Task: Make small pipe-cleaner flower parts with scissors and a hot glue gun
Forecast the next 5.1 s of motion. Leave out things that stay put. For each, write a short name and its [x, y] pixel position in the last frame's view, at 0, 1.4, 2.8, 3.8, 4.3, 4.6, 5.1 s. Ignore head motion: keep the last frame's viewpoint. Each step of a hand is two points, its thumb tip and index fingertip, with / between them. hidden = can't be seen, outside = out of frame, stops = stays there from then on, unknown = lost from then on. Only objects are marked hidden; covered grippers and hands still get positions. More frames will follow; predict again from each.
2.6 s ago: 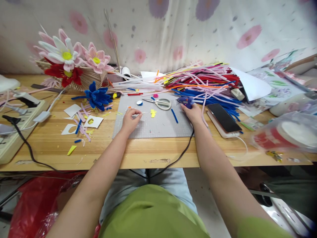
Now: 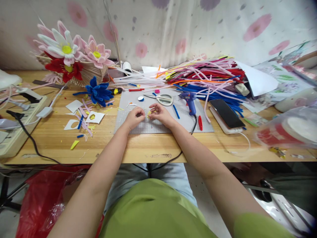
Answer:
left hand: [144, 116]/[144, 117] [148, 109]/[149, 114] [148, 109]/[148, 113] [151, 113]/[151, 112] [150, 110]/[149, 114] stops
right hand: [148, 116]/[150, 108] [151, 110]/[154, 104] stops

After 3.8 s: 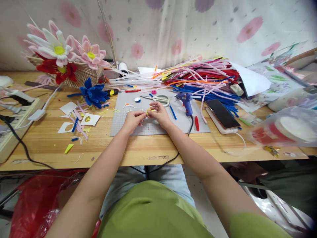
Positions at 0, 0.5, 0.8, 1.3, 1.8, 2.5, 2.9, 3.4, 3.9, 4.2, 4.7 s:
left hand: [147, 115]/[147, 114] [146, 112]/[146, 115] [145, 113]/[145, 115] [145, 112]/[145, 115] [146, 112]/[145, 114] [146, 112]/[145, 114] [144, 112]/[145, 115] [147, 114]/[146, 115] [144, 112]/[141, 114] [145, 112]/[141, 115] [143, 110]/[145, 111]

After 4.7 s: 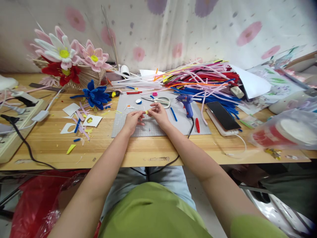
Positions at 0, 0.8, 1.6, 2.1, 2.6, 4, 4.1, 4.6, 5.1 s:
thin white stem: [144, 113] [143, 114] [144, 113] [144, 114] [144, 113] [143, 114] [144, 113] [142, 114] [131, 113]
left hand: [144, 111]/[146, 113] [144, 112]/[144, 113] [147, 112]/[141, 114] [148, 111]/[143, 114] [146, 111]/[144, 113] [147, 110]/[146, 113] [148, 111]/[146, 113] [146, 111]/[142, 113] [134, 107]/[130, 109]
right hand: [147, 110]/[151, 106] [145, 113]/[150, 108] [145, 115]/[148, 107] [144, 116]/[148, 108] [146, 113]/[150, 107] [144, 116]/[149, 109] [144, 116]/[149, 109] [145, 117]/[148, 109] [186, 116]/[186, 118]

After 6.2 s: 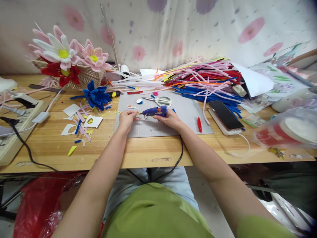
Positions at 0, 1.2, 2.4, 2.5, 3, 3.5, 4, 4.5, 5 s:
blue hot glue gun: [157, 112] [157, 110] [176, 98] [185, 96] [186, 98] stops
right hand: [153, 117]/[154, 116] [154, 115]/[155, 114] [171, 100]/[172, 108] [179, 97]/[177, 104] [181, 100]/[190, 97] [151, 107]/[155, 102] [140, 116]/[144, 109] [139, 117]/[143, 110] [142, 117]/[145, 111]

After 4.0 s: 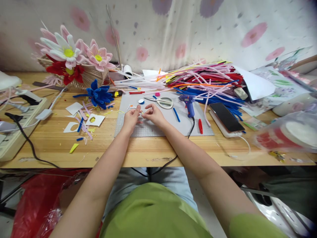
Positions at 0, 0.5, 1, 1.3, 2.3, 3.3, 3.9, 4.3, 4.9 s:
thin white stem: [141, 112] [142, 112] [144, 112] [144, 113] [140, 113] [145, 115] [145, 115] [146, 120] [146, 120]
left hand: [143, 106]/[142, 113] [146, 112]/[144, 114] [144, 107]/[145, 112] [146, 113]/[144, 114] [140, 111]/[138, 114] [145, 113]/[140, 110] [145, 115]/[142, 111] [134, 109]/[133, 107] [122, 101]/[120, 101]
right hand: [142, 116]/[146, 109] [141, 117]/[145, 110] [144, 117]/[147, 111] [144, 118]/[147, 111] [156, 108]/[155, 108] [148, 111]/[147, 106] [146, 113]/[146, 107] [152, 107]/[153, 104] [149, 104]/[150, 104]

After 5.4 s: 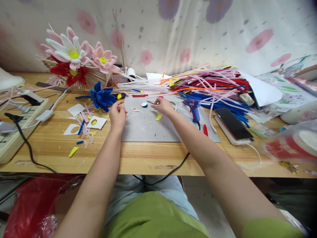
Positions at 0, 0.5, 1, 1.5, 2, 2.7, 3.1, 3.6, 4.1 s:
thin white stem: [149, 124] [149, 124] [149, 124] [149, 119] [150, 114] [148, 114] stops
left hand: [123, 104]/[124, 102] [114, 104]/[112, 100] [145, 118]/[144, 111] [145, 112]/[147, 106] [149, 117]/[151, 111] [141, 114]/[142, 107] [138, 110]/[136, 103] [120, 103]/[117, 97] unknown
right hand: [152, 106]/[155, 106] [154, 108]/[154, 108] [153, 108]/[156, 109] [152, 122]/[151, 118] [154, 117]/[155, 113] [154, 113]/[153, 111] [152, 115]/[151, 114] [166, 104]/[163, 103] [161, 108]/[161, 107]

